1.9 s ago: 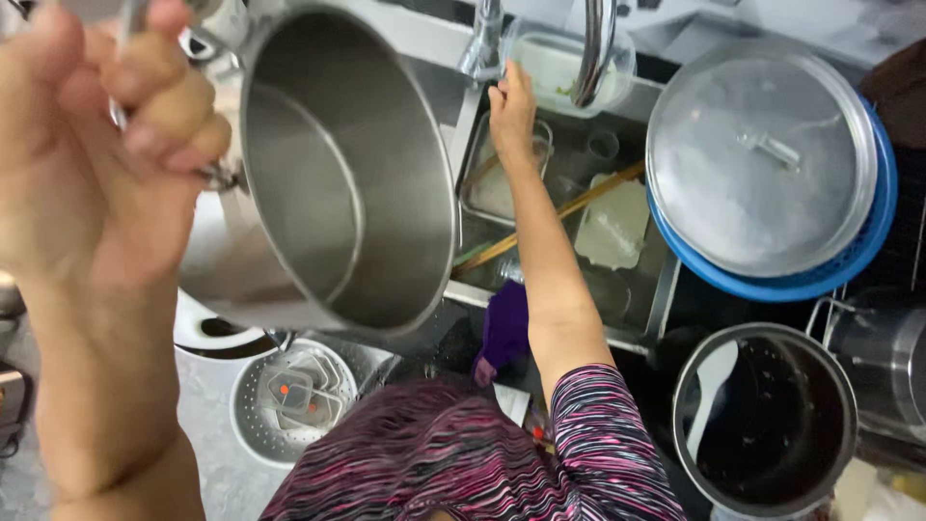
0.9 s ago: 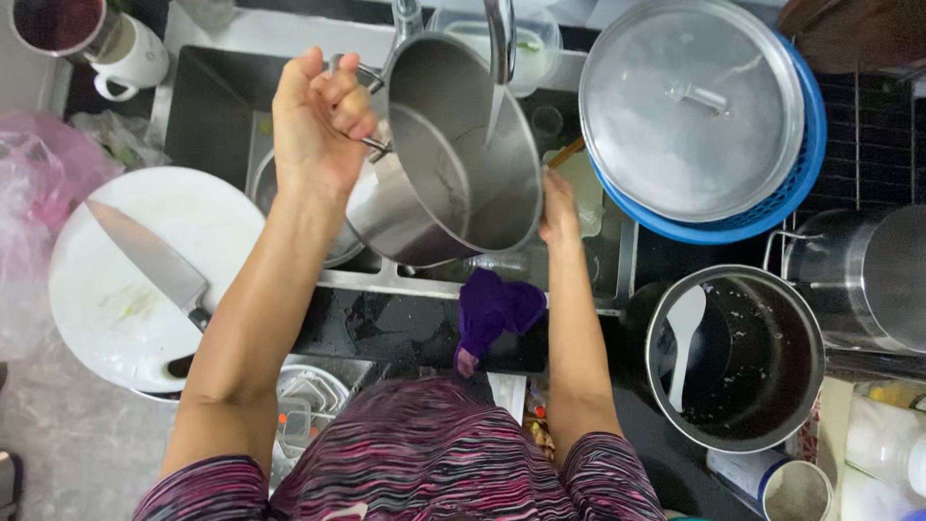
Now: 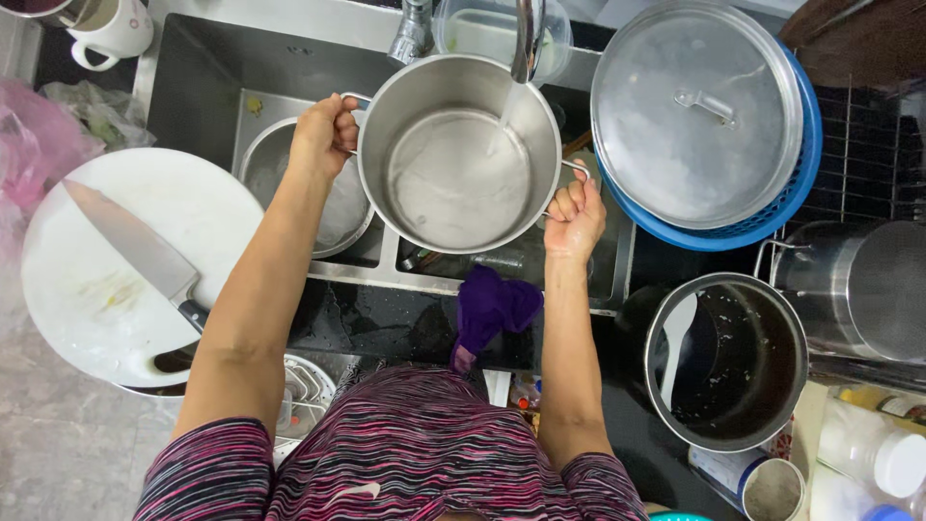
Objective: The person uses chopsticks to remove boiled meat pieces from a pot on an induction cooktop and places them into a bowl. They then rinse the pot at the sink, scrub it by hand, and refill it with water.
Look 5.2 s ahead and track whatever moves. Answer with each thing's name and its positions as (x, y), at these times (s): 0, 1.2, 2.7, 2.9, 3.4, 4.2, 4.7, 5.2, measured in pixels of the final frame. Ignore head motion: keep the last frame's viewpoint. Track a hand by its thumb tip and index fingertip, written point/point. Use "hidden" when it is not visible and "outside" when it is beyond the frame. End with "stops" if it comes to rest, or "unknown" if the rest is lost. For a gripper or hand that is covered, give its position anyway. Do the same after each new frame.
stainless steel two-handled pot: (459, 155) (456, 170) (542, 513) outside (556, 466) (573, 464) stops
chrome faucet lever: (405, 55) (417, 21) hidden hidden hidden hidden hidden hidden
left hand: (334, 95)/(350, 106) (425, 75)/(430, 67) (444, 326)/(457, 340) (490, 383)/(495, 392) (514, 325)/(518, 327) (577, 329)/(590, 332) (572, 339)/(588, 341) (572, 341)/(587, 341)
right hand: (593, 178)/(579, 169) (586, 213)/(576, 197) outside outside outside outside (527, 417)/(536, 412) (499, 381)/(505, 388)

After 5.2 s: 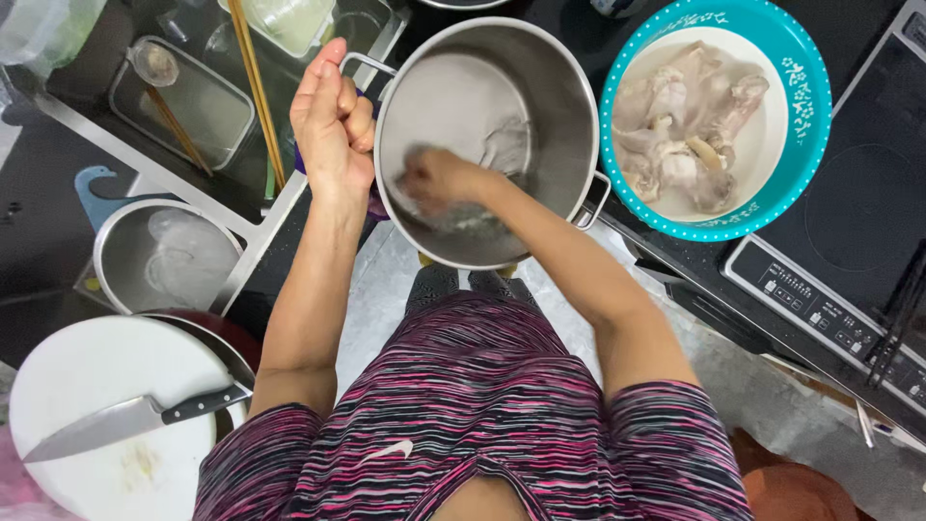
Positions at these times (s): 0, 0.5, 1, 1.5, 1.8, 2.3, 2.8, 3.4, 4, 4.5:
stainless steel two-handled pot: (486, 143) (484, 141) (484, 128) (484, 133) (484, 130) (489, 135) (488, 140) (503, 122) (503, 123) (497, 118)
left hand: (325, 66)/(339, 48) (327, 61)/(341, 43) (327, 49)/(339, 33) (330, 47)/(343, 30) (327, 50)/(338, 32) (333, 65)/(347, 47) (334, 76)/(349, 57) (351, 61)/(364, 39) (341, 80)/(354, 56) (337, 82)/(350, 57)
right hand: (409, 178)/(428, 178) (445, 215)/(462, 222) (499, 239)/(502, 217) (522, 180)/(525, 133) (388, 127)/(383, 135) (537, 140)/(515, 165) (413, 158)/(402, 151) (507, 103)/(501, 95) (466, 8)/(422, 52) (433, 188)/(423, 184)

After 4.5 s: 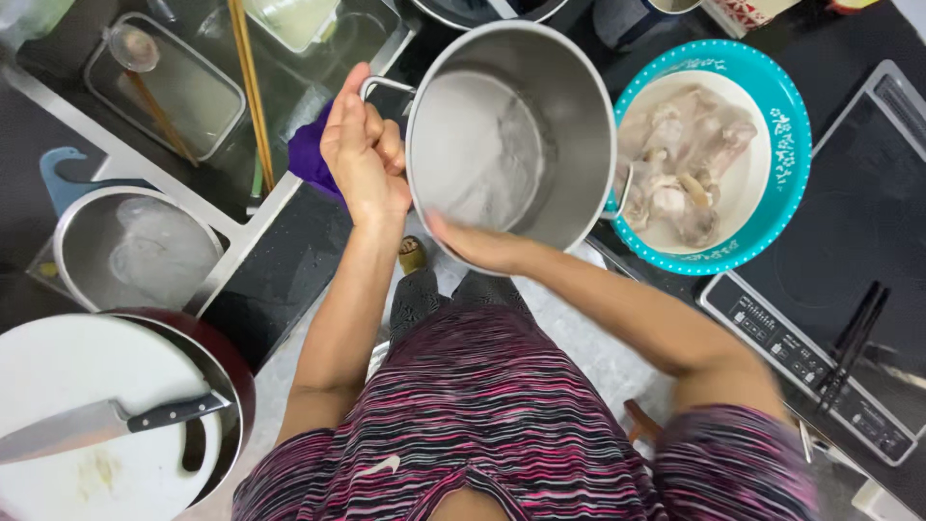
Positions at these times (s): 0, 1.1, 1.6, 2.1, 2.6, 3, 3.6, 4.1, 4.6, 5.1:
stainless steel two-handled pot: (511, 148) (520, 141) (519, 149) (522, 156) (525, 150) (526, 155) (524, 147) (525, 139) (531, 150) (530, 146)
left hand: (355, 98)/(369, 72) (366, 84)/(377, 58) (364, 87)/(376, 61) (368, 90)/(379, 64) (372, 98)/(385, 72) (374, 104)/(385, 79) (372, 91)/(381, 61) (367, 91)/(378, 60) (376, 92)/(384, 60) (377, 104)/(388, 72)
right hand: (438, 208)/(425, 199) (549, 246)/(545, 233) (526, 140)/(517, 127) (450, 57)/(412, 98) (559, 134)/(529, 157) (450, 114)/(434, 117) (507, 125)/(512, 119) (499, 256)/(485, 245) (535, 152)/(525, 141) (526, 8)/(480, 40)

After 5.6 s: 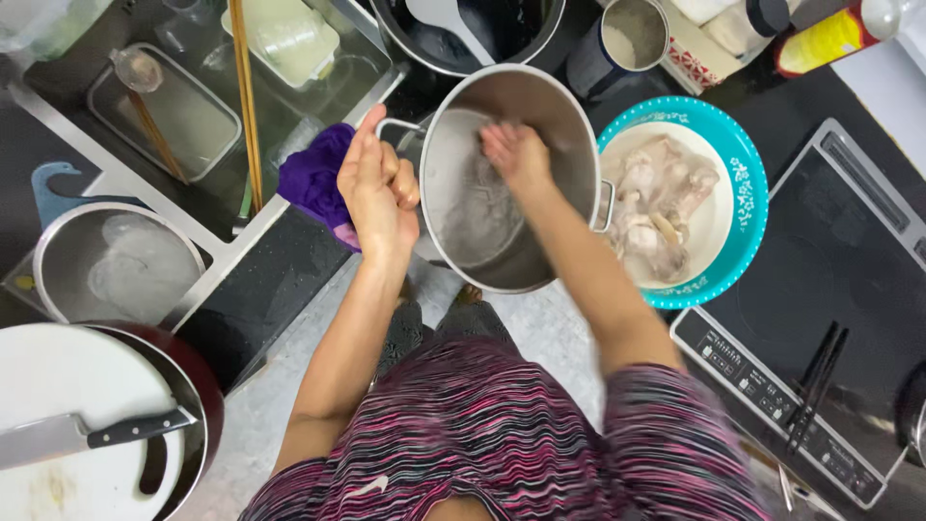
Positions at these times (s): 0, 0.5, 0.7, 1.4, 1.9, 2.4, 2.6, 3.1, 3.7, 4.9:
stainless steel two-handled pot: (509, 178) (510, 172) (514, 166) (514, 169) (510, 176) (511, 168) (510, 175) (455, 190) (204, 36) (53, 101)
left hand: (367, 134)/(380, 110) (369, 131)/(377, 104) (371, 125)/(380, 96) (373, 122)/(381, 93) (368, 129)/(375, 98) (369, 123)/(377, 93) (368, 129)/(378, 102) (268, 137)/(291, 126) (52, 37)/(94, 40) (7, 55)/outside
right hand: (521, 122)/(499, 124) (463, 274)/(446, 241) (532, 252)/(529, 230) (532, 177)/(528, 164) (481, 265)/(479, 276) (522, 227)/(534, 216) (569, 190)/(576, 183) (584, 177)/(584, 191) (281, 189)/(294, 192) outside

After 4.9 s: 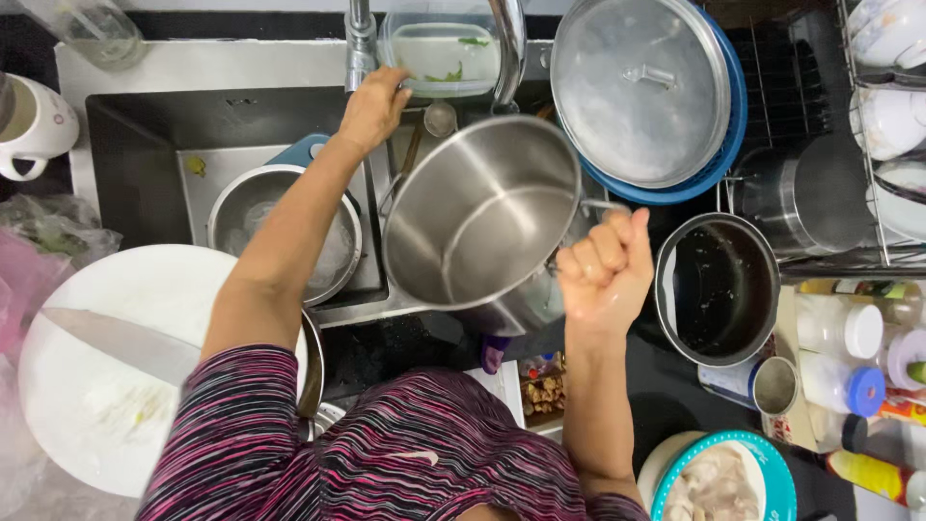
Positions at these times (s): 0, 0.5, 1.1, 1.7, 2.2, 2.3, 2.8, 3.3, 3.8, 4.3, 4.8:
stainless steel two-handled pot: (488, 221) (507, 201) (506, 200) (510, 212) (358, 204) (397, 188) (374, 219) (345, 227) (365, 199) (264, 141) (288, 129)
chrome faucet lever: (370, 81) (379, 100) (375, 99) (381, 87) (381, 87) (381, 87) (381, 87) (381, 87) hidden hidden hidden
left hand: (408, 97)/(407, 79) (439, 142)/(440, 141) (398, 123)/(389, 123) (440, 136)/(443, 150) (236, 137)/(236, 161) (279, 137)/(282, 153) (223, 144)/(243, 149) (190, 30)/(215, 41) (206, 97)/(252, 89) (21, 236)/(86, 231) (87, 156)/(118, 182)
right hand: (645, 215)/(625, 245) (677, 193)/(656, 223) (666, 191)/(644, 219) (675, 217)/(656, 248) (548, 224)/(537, 263) (567, 172)/(558, 211) (497, 213)/(487, 202) (471, 270)/(475, 278) (472, 212)/(451, 215) (482, 21)/(460, 62) (487, 56)/(470, 79)

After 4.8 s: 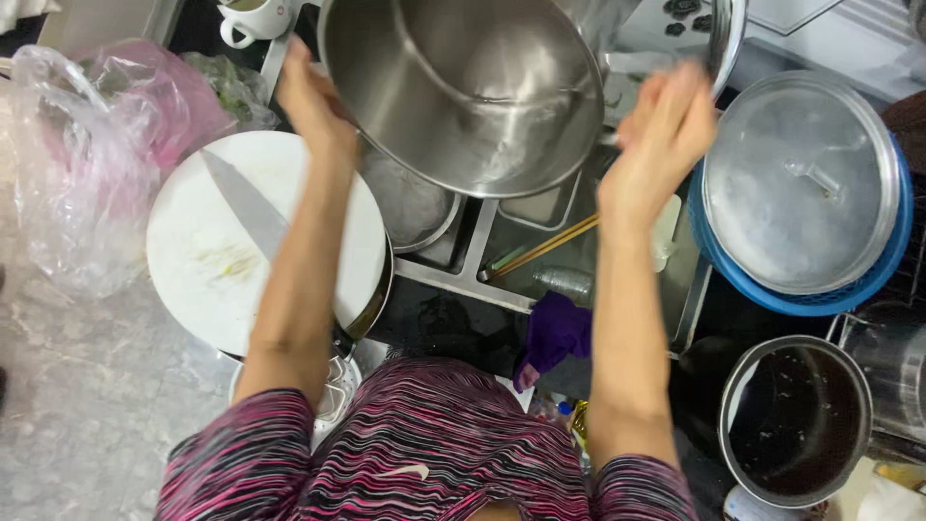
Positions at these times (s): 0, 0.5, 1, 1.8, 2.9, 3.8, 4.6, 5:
stainless steel two-handled pot: (463, 84) (465, 69) (519, 178) (511, 103) outside outside outside outside
left hand: (295, 47)/(305, 78) (487, 103)/(429, 122) (499, 330)/(453, 334) (495, 260)/(447, 235) (230, 62)/(174, 8) outside outside outside
right hand: (681, 81)/(651, 97) (509, 142)/(483, 120) (576, 214)/(544, 183) (518, 162)/(470, 130) (409, 75)/(358, 26) (340, 103)/(286, 13) (355, 107)/(335, 30) (360, 107)/(336, 25)

